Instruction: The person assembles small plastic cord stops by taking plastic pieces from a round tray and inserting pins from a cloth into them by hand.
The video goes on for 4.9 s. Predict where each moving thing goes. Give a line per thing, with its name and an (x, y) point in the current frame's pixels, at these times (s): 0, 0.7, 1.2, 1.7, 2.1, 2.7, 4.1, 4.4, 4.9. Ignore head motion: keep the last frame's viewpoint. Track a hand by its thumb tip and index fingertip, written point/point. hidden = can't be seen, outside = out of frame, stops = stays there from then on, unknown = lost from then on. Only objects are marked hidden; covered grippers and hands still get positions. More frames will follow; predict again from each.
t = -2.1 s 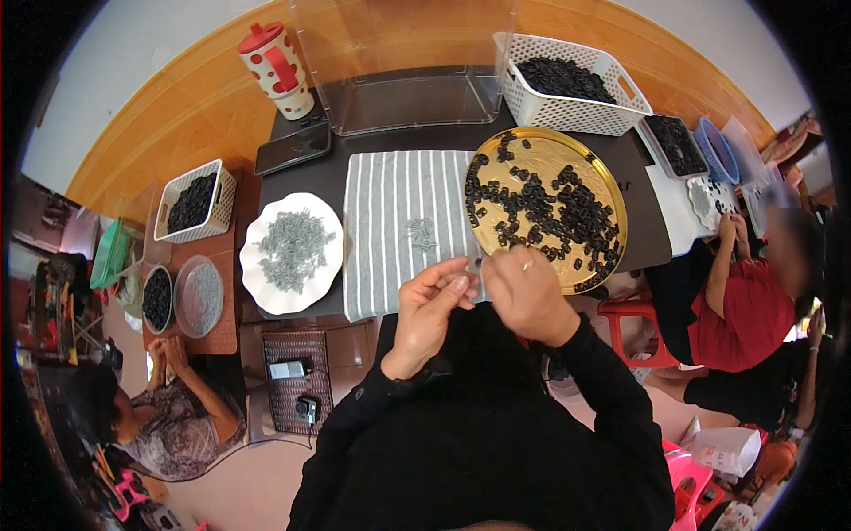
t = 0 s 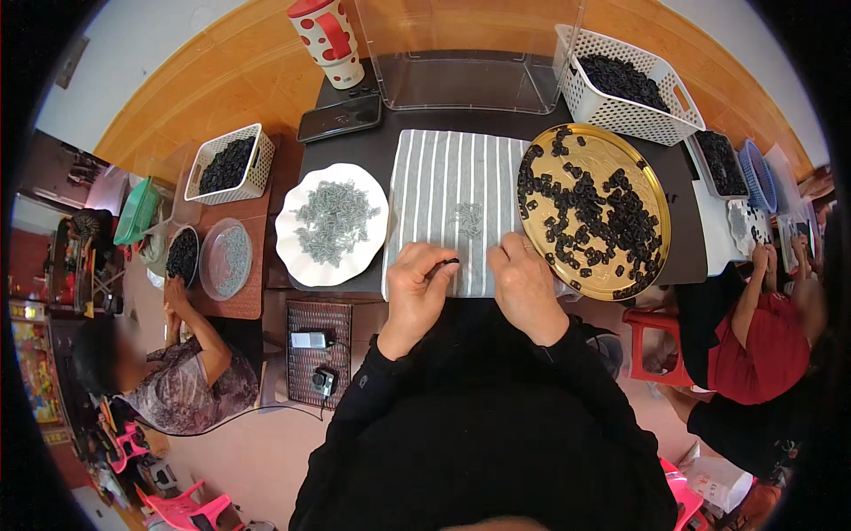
left hand: (451, 266)/(452, 253) (446, 232)/(451, 221) (449, 234)/(453, 232) (515, 208)/(523, 197) (520, 203)/(519, 199) (527, 203)/(533, 199) (472, 282)/(477, 265) stops

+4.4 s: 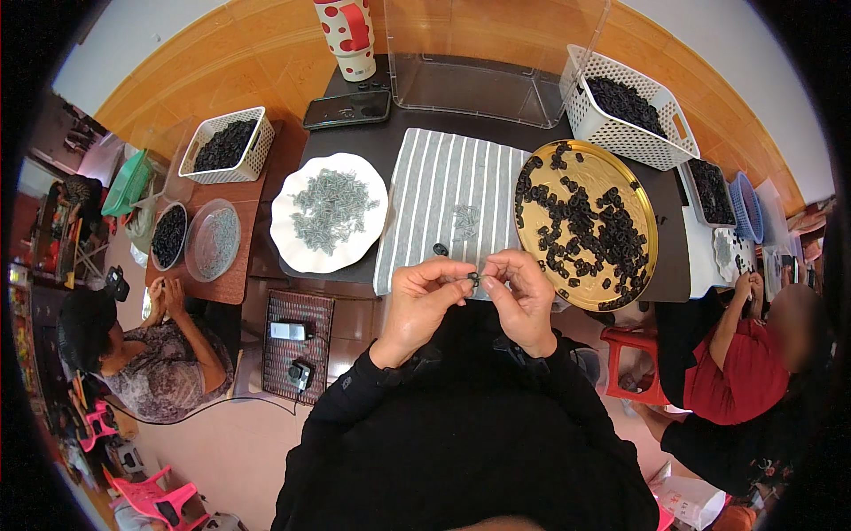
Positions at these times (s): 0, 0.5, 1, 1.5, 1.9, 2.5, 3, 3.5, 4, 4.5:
black oval cord stop shell: (440, 250) (440, 250) (440, 250) (453, 256) (463, 261) (478, 269) (484, 266) (479, 268) (473, 271) (470, 274)
black cord stop plunger: (473, 277) (473, 281) (448, 283) (422, 273) (431, 275) (460, 280) (455, 280) (452, 279) (459, 281) (460, 281)
left hand: (466, 284)/(474, 267) (465, 286)/(474, 271) (442, 291)/(448, 273) (418, 277)/(420, 253) (425, 277)/(430, 261) (459, 290)/(466, 264) (455, 287)/(461, 264) (449, 287)/(455, 264) (456, 289)/(462, 266) (458, 289)/(464, 266)
right hand: (485, 279)/(489, 258) (484, 282)/(484, 264) (474, 279)/(468, 260) (452, 256)/(446, 247) (473, 276)/(468, 267) (488, 268)/(485, 261) (494, 271)/(488, 261) (481, 265)/(478, 259) (481, 270)/(474, 262) (479, 274)/(470, 267)

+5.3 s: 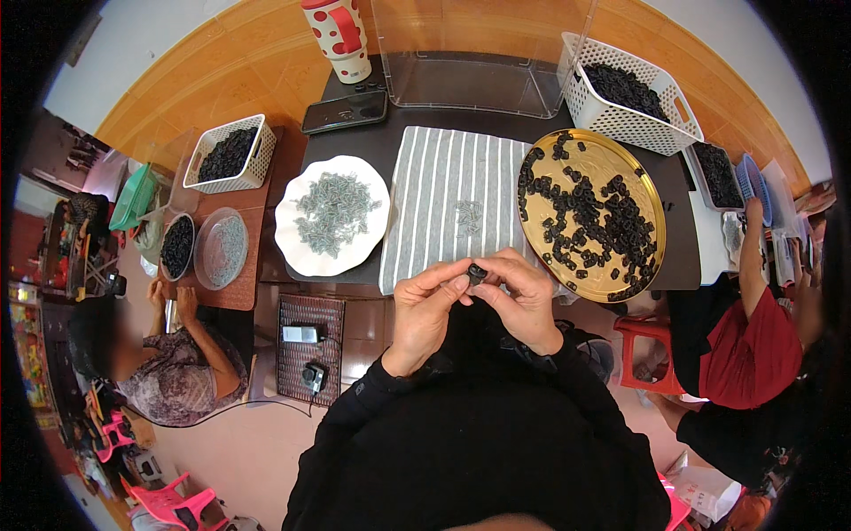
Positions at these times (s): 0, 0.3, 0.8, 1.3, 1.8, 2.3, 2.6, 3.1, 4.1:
black oval cord stop shell: hidden hidden hidden hidden hidden hidden hidden (568, 209) (446, 244)
left hand: (462, 281)/(465, 259) (462, 283)/(466, 261) (464, 286)/(464, 262) (470, 288)/(469, 267) (474, 287)/(474, 266) (458, 281)/(462, 264) (453, 284)/(458, 267) (466, 286)/(472, 269) (441, 250)/(441, 237)
right hand: (475, 288)/(477, 259) (477, 288)/(477, 260) (479, 285)/(476, 259) (480, 286)/(477, 264) (487, 284)/(481, 267) (647, 128)/(635, 115) (586, 222)/(585, 208) (573, 214)/(575, 204) (554, 248)/(552, 243)

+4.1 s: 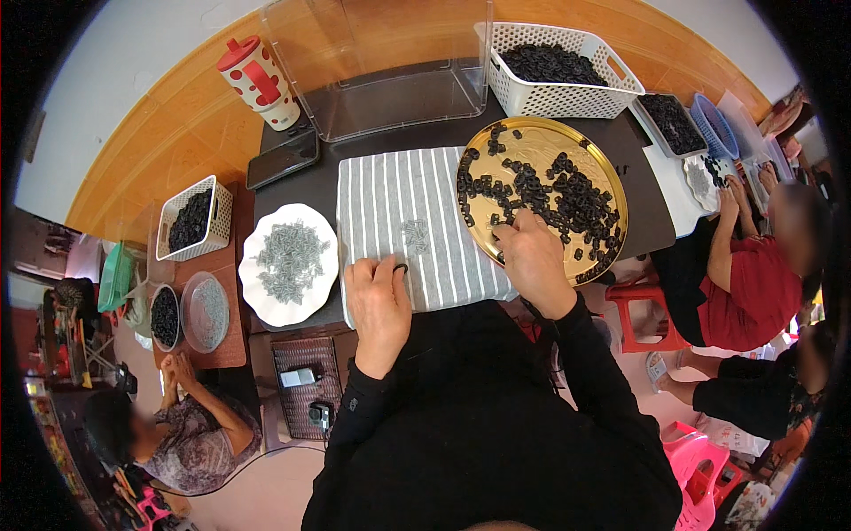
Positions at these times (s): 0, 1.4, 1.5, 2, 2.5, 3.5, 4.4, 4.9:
black oval cord stop shell: (400, 267) (401, 269) (401, 269) (401, 269) (401, 269) (401, 269) (417, 272) (422, 280)
black cord stop plunger: hidden (408, 293) (407, 291) (420, 293) (434, 293) (430, 302) (407, 300) (422, 299)
small metal spring pin: hidden hidden hidden (433, 268) (430, 286) hidden hidden hidden
left hand: (397, 273)/(394, 261) (403, 295)/(400, 280) (401, 293)/(399, 278) (415, 298)/(415, 280) (429, 298)/(422, 271) (428, 306)/(423, 290) (404, 306)/(395, 281) (419, 302)/(410, 274)
right hand: (510, 244)/(507, 239) (436, 251)/(438, 248) (437, 250)/(437, 249) (442, 267)/(437, 265) (443, 279)/(435, 276) (434, 296)/(435, 299) (423, 267)/(418, 267) (429, 272)/(422, 273)

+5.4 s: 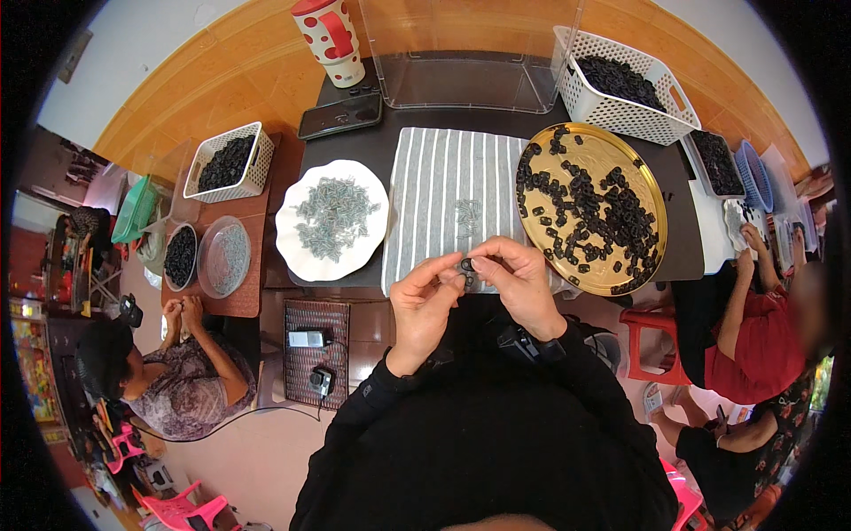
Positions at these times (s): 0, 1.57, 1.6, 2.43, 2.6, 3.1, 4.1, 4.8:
black oval cord stop shell: (467, 264) (484, 280) (488, 277) (546, 254) (558, 249) hidden hidden hidden
black oval cord stop shell: hidden hidden hidden hidden hidden hidden (514, 277) (487, 264)
left hand: (461, 280)/(460, 253) (421, 283)/(384, 192) (385, 288)/(328, 146) (296, 423)/(118, 107) unknown
right hand: (476, 262)/(470, 257) (488, 287)/(487, 270) (493, 287)/(492, 270) (515, 291)/(512, 275) (567, 256)/(561, 240) (622, 204)/(617, 192) (527, 282)/(532, 272) (595, 243)/(593, 237)

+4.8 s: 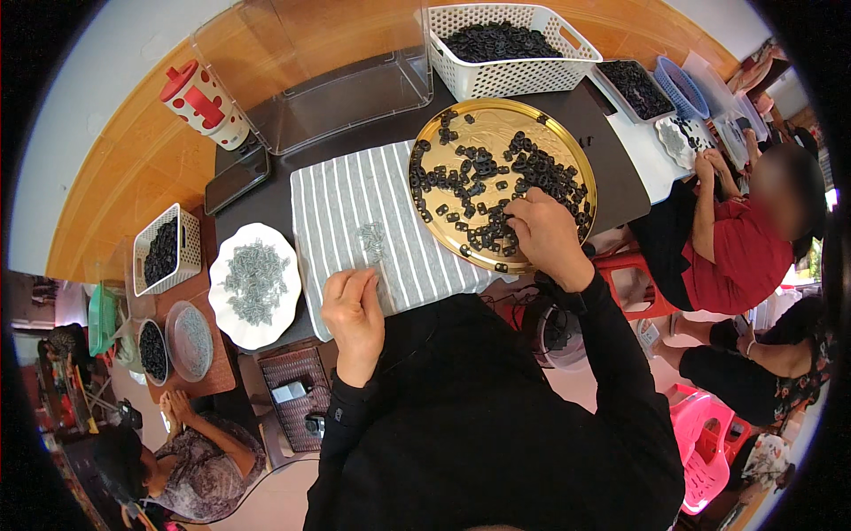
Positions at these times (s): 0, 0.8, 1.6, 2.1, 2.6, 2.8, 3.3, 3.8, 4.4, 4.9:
black oval cord stop shell: (405, 283) (369, 279) (369, 279) (369, 279) (369, 279) (369, 279) (369, 279) (369, 279) hidden hidden
black cord stop plunger: hidden (417, 306) (366, 304) (391, 295) (400, 293) (401, 294) (398, 297) (392, 302) (369, 308) (368, 307)
small metal spring pin: hidden hidden hidden hidden (397, 284) (397, 287) (395, 292) (390, 300) hidden hidden
left hand: (370, 279)/(370, 272) (416, 314)/(417, 301) (362, 307)/(359, 293) (387, 301)/(384, 283) (394, 298)/(390, 279) (398, 301)/(392, 280) (397, 304)/(389, 284) (395, 314)/(385, 293) (368, 315)/(357, 294) (368, 313)/(361, 294)
right hand: (517, 220)/(513, 214) (425, 311)/(426, 304) (395, 264)/(385, 254) (420, 263)/(405, 256) (407, 280)/(399, 275) (407, 283)/(398, 276) (406, 290)/(397, 285) (403, 301)/(388, 293) (392, 285)/(384, 279) (397, 289)/(391, 285)

